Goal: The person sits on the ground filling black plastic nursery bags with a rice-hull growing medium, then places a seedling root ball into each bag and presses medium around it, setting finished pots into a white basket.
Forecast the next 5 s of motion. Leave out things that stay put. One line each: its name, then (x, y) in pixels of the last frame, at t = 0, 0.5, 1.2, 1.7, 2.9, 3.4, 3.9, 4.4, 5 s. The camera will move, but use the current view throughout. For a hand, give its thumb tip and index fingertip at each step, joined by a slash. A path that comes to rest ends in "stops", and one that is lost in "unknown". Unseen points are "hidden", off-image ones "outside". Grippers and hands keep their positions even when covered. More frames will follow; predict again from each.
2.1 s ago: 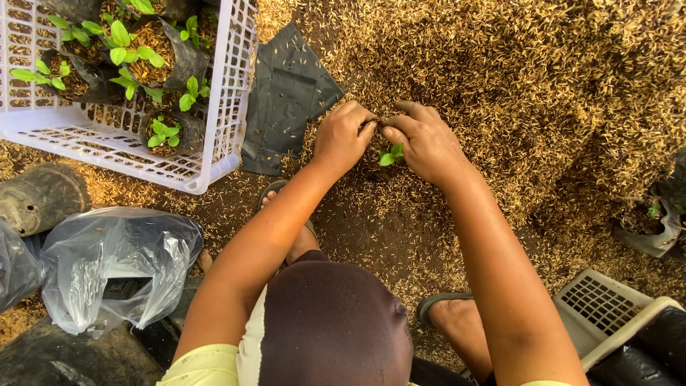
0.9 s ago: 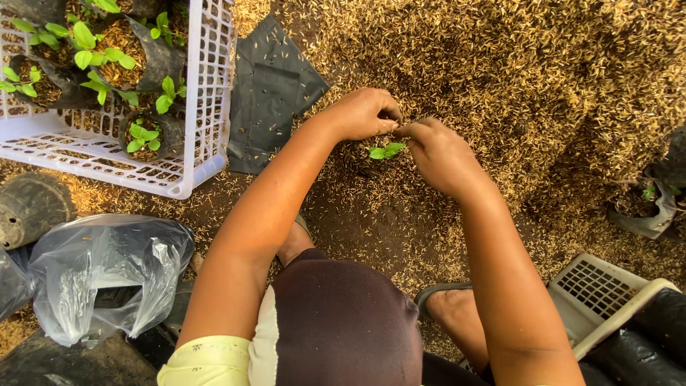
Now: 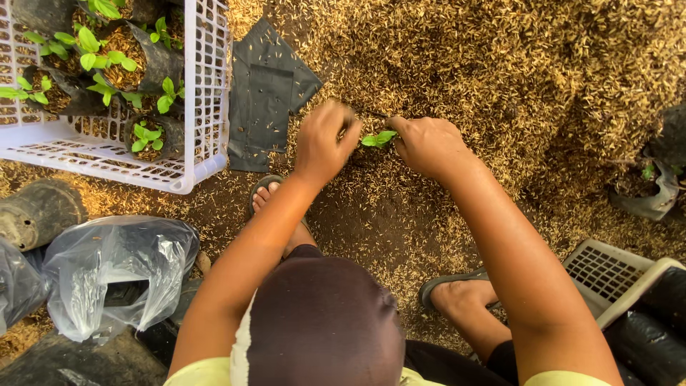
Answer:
black nursery bag with seedling: (374, 145) (374, 151) (372, 143) (368, 139) (365, 135) (349, 130) stops
left hand: (364, 124)/(356, 120) (369, 181)/(369, 181) (365, 174)/(368, 173) (368, 176)/(369, 177) (351, 170)/(354, 154) (310, 4)/outside outside (431, 26)/(408, 11) (476, 77)/(447, 62)
right hand: (402, 142)/(399, 134) (405, 171)/(397, 162) (397, 176)/(390, 159) (393, 181)/(392, 173) (442, 141)/(449, 123) (475, 50)/(478, 44) (491, 53)/(489, 50) (541, 60)/(535, 53) (496, 91)/(514, 67)

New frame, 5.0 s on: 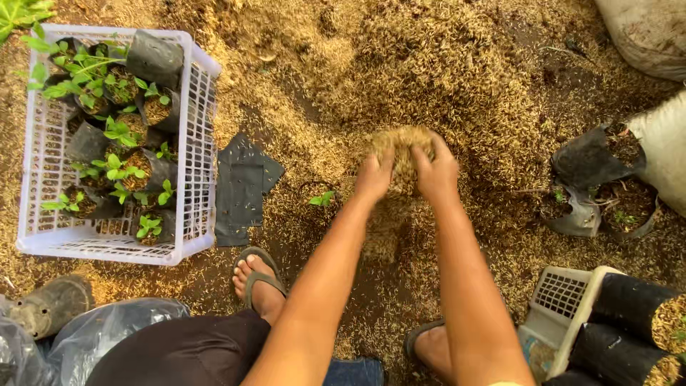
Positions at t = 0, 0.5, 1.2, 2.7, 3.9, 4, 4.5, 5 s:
black nursery bag with seedling: (315, 200) (315, 200) hidden (326, 191) (332, 193) stops
left hand: (392, 141)/(377, 136) (331, 134)/(302, 124) (419, 115)/(387, 103) (312, 185)/(318, 174) (303, 178)/(304, 170) (305, 178)/(306, 169) (310, 169)/(307, 165) (317, 171)/(320, 161)
right hand: (415, 149)/(426, 132) (374, 195)/(347, 177) (421, 153)/(431, 131) (399, 124)/(397, 117) (343, 183)/(346, 172) (341, 181)/(344, 174) (322, 178)/(327, 173) (324, 178)/(329, 179)

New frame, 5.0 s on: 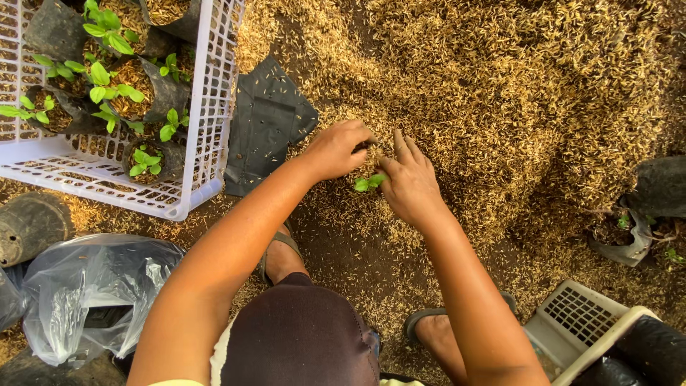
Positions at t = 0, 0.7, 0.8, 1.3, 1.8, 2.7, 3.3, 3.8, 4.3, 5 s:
black nursery bag with seedling: (367, 169) (362, 166) (358, 167) (362, 165) (357, 176) (358, 173) (351, 178) (358, 174) stops
left hand: (366, 153)/(372, 141) (349, 152)/(342, 146) (349, 150)/(343, 146) (341, 143)/(339, 126) (328, 179)/(326, 163) (329, 200)/(336, 196) (312, 194)/(302, 184) (327, 184)/(318, 175) (321, 186)/(318, 170) (319, 187)/(317, 176)
right hand: (376, 168)/(377, 166) (372, 161)/(376, 156) (364, 158)/(367, 154) (373, 143)/(368, 137) (418, 187)/(419, 165) (371, 214)/(363, 198) (419, 218)/(422, 206) (365, 214)/(375, 207) (367, 207)/(374, 204) (371, 202)/(374, 203)

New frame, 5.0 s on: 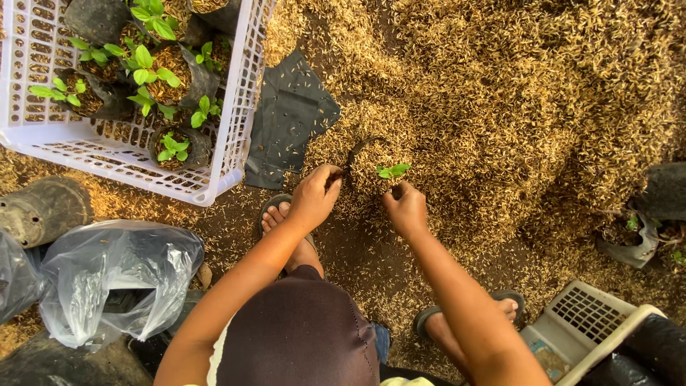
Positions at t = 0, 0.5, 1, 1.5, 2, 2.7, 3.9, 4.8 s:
black nursery bag with seedling: (375, 168) (377, 164) (377, 166) (375, 161) (387, 160) (374, 170) (372, 170) (379, 173)
left hand: (339, 181)/(336, 170) (351, 167)/(347, 160) (350, 167)/(350, 147) (357, 152)/(356, 134) (378, 146)/(378, 135) (360, 165)/(359, 138) (355, 174)/(352, 146) (385, 152)/(387, 145)
right hand: (386, 199)/(389, 200) (550, 32)/(520, 28) (373, 199)/(363, 182) (383, 152)/(385, 157) (406, 141)/(396, 149) (390, 179)/(397, 166) (387, 179)/(392, 164) (388, 172)/(393, 167)

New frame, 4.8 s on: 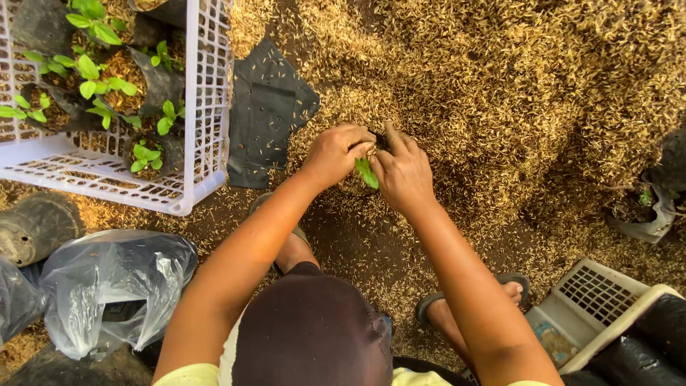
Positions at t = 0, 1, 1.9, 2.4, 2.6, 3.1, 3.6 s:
black nursery bag with seedling: (364, 164) (364, 164) (341, 167) (366, 160) (366, 159) (367, 165) (362, 157)
left hand: (367, 141)/(370, 133) (370, 140)/(372, 133) (321, 135)/(329, 127) (355, 149)/(356, 132) (354, 168)/(356, 145) (359, 185)/(371, 167) (346, 151)/(346, 136)
right hand: (374, 162)/(381, 156) (370, 160)/(373, 147) (419, 85)/(430, 79) (464, 121)/(469, 106) (483, 123)/(485, 109) (403, 147)/(399, 133) (380, 150)/(376, 143)

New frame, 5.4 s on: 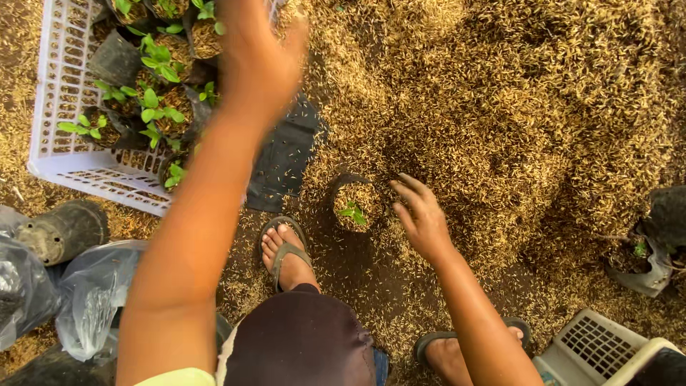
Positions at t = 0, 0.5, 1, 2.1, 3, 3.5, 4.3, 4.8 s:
left hand: (299, 17)/outside (364, 185)/(363, 181) (336, 200)/(327, 176) (336, 201)/(329, 173) (350, 167)/(354, 153) (347, 202)/(338, 171) (354, 212)/(340, 169) (347, 181)/(350, 164)
right hand: (394, 205)/(393, 186) (374, 204)/(376, 193) (368, 207)/(380, 188) (368, 207)/(382, 188) (381, 207)/(391, 190) (371, 212)/(386, 183) (364, 201)/(384, 170) (379, 179)/(379, 166)

